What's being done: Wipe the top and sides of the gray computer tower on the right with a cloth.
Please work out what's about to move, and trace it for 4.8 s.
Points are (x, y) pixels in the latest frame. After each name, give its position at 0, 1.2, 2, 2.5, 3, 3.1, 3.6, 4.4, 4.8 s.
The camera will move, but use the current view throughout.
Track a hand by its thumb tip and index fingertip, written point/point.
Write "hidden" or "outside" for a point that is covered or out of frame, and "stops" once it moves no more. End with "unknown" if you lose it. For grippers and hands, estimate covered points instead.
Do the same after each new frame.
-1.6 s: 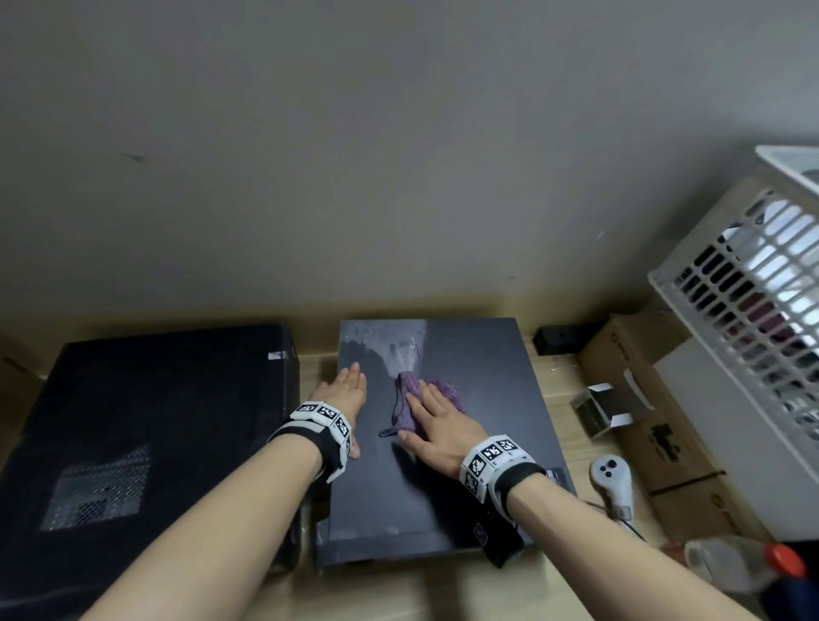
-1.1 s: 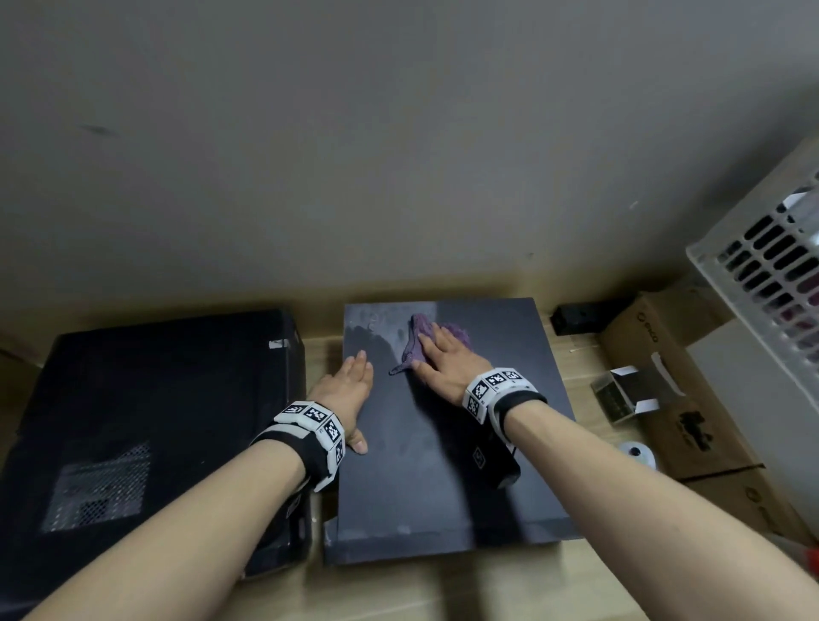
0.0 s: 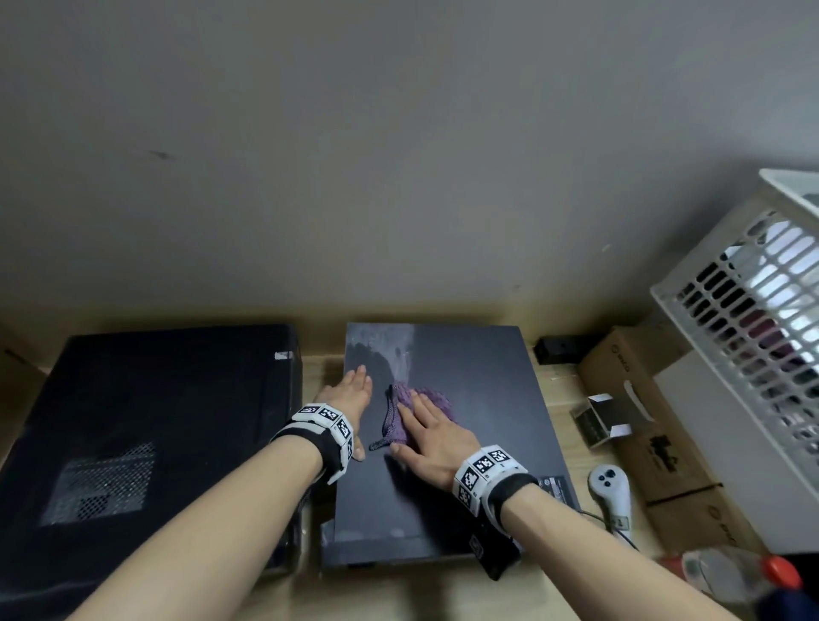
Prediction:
purple cloth: (412, 407) (406, 375) (395, 353) (390, 333) (397, 405) (398, 404) (372, 343) (373, 380) (368, 359)
left hand: (360, 456)/(367, 369) (358, 457)/(367, 368) (357, 455)/(365, 368) (356, 458)/(366, 369) (358, 451)/(344, 374) (339, 437)/(319, 368) (310, 409)/(282, 373) (308, 411)/(282, 374) (300, 413)/(282, 373)
right hand: (393, 442)/(402, 399) (389, 401)/(394, 365) (385, 373)/(385, 347) (375, 353)/(380, 328) (384, 434)/(387, 397) (384, 431)/(386, 396) (359, 363)/(365, 337) (352, 411)/(363, 373) (351, 380)/(361, 354)

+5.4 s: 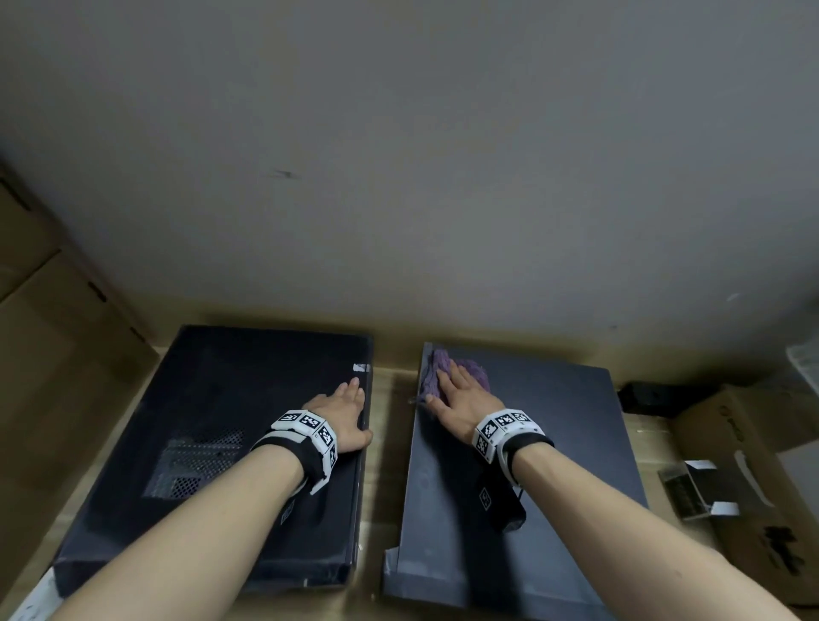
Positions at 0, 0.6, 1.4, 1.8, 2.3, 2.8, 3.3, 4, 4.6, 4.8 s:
purple cloth: (448, 374) (446, 404) (429, 390) (425, 402) (424, 345) (418, 458) (427, 566) (652, 615) (645, 588) (598, 539)
left hand: (372, 431)/(359, 386) (369, 431)/(359, 385) (370, 431)/(359, 386) (372, 430)/(359, 385) (366, 430)/(359, 386) (361, 442)/(362, 395) (397, 510)/(410, 477) (449, 616)/(444, 543) (446, 619)/(440, 537) (440, 619)/(438, 534)
right hand: (428, 393)/(441, 365) (426, 428)/(437, 396) (407, 419)/(418, 381) (407, 427)/(416, 393) (405, 360)/(414, 341) (400, 488)/(405, 443) (403, 617)/(414, 546) outside/(630, 592) (626, 616)/(626, 560) (570, 560)/(577, 513)

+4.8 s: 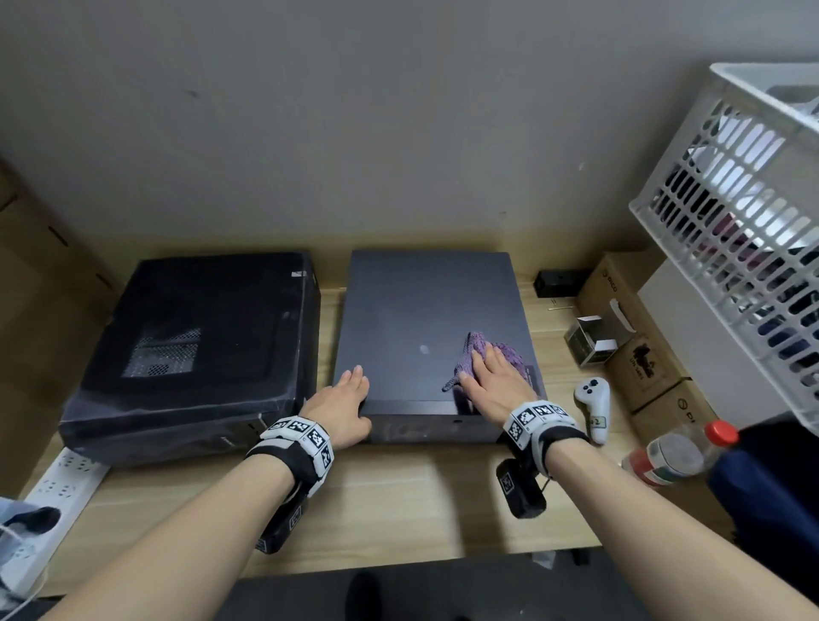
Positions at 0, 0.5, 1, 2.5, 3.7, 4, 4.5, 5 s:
purple cloth: (488, 360) (389, 353) (477, 388) (498, 452) (446, 430) (464, 433) (485, 428) (501, 419)
left hand: (363, 421)/(366, 377) (361, 420)/(369, 377) (362, 424)/(367, 380) (403, 403)/(419, 382) (411, 398)/(432, 375) (417, 393)/(438, 371) stops
right hand: (463, 373)/(476, 349) (370, 375)/(378, 348) (472, 405)/(464, 378) (500, 457)/(508, 443) (454, 435)/(456, 439) (472, 437)/(470, 430) (482, 431)/(477, 421) (497, 423)/(500, 412)

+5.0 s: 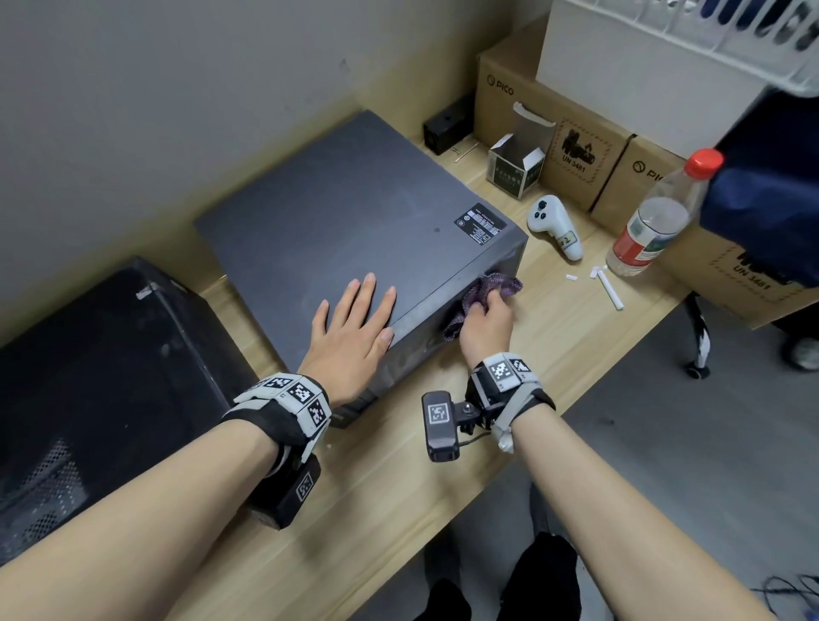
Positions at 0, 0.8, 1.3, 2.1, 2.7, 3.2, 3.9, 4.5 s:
purple cloth: (481, 298) (438, 336) (422, 338) (398, 358) (385, 372) (384, 383) (374, 398) (425, 326)
left hand: (385, 326)/(389, 287) (386, 325)/(390, 288) (382, 326)/(390, 288) (345, 356)/(346, 307) stops
right hand: (481, 304)/(475, 291) (439, 343)/(428, 340) (431, 339)/(426, 352) (404, 362)/(396, 373) (393, 373)/(384, 385) (376, 398)/(374, 379) (365, 414)/(370, 397) (404, 347)/(414, 323)

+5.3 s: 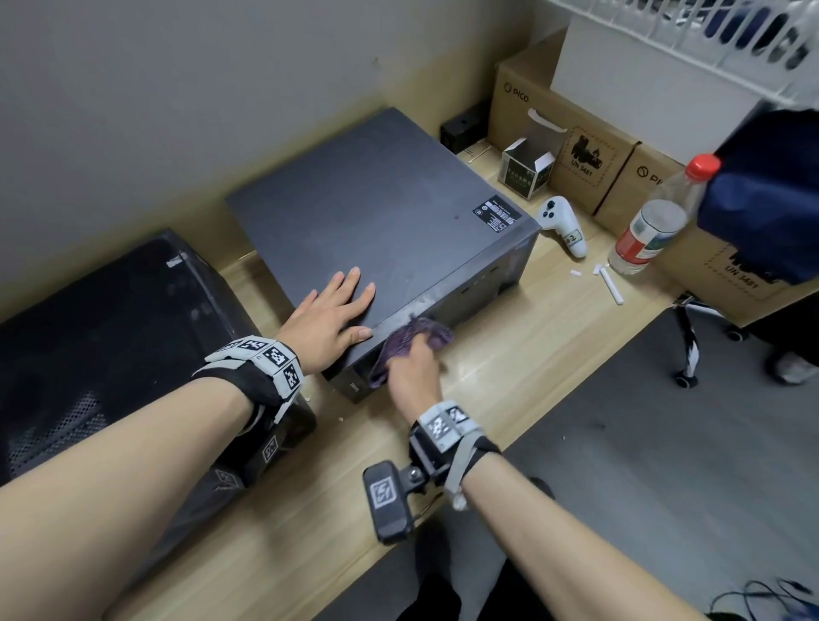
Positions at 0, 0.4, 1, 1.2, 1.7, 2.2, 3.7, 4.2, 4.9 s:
purple cloth: (408, 344) (451, 304) (360, 382) (354, 379) (362, 387) (356, 384) (479, 312) (491, 298) (510, 281)
left hand: (369, 326)/(371, 284) (367, 327)/(370, 283) (369, 326)/(371, 282) (369, 327)/(371, 283) (369, 327)/(371, 283) (369, 327)/(371, 282) (432, 314)/(432, 253) (432, 316)/(445, 255) (433, 315)/(441, 255)
right hand: (405, 357)/(416, 330) (435, 314)/(448, 301) (351, 393)/(355, 396) (344, 386)/(342, 383) (361, 396)/(352, 391) (334, 383)/(342, 379) (464, 320)/(473, 309) (480, 299)/(480, 292) (505, 276)/(506, 272)

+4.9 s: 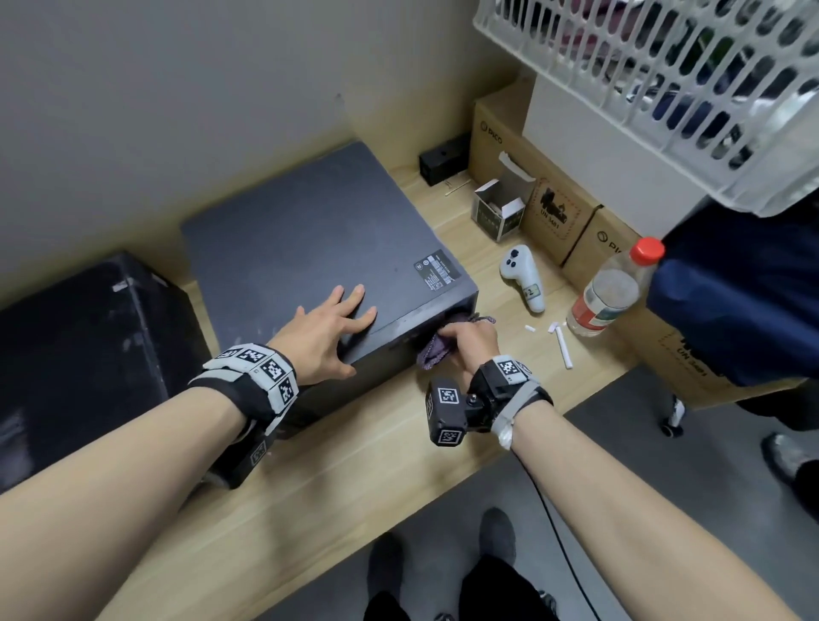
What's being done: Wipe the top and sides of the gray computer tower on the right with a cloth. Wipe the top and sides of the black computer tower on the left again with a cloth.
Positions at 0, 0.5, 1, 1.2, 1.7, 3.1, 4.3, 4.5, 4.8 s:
purple cloth: (443, 341) (509, 337) (480, 379) (472, 387) (435, 413) (92, 437) (106, 437) (111, 448) (112, 449)
left hand: (353, 372)/(373, 308) (357, 372)/(369, 308) (347, 383)/(353, 328) (327, 396)/(330, 343) (268, 452)/(261, 393) (46, 431)/(40, 384) (30, 421)/(5, 377) (29, 462)/(10, 411) (39, 489)/(23, 439)
right hand: (437, 336)/(441, 331) (514, 353)/(508, 356) (489, 387)/(474, 387) (475, 391)/(469, 385) (456, 427)/(437, 425) (54, 487)/(111, 420) (104, 473)/(104, 435) (111, 483)/(106, 442) (102, 492)/(115, 441)

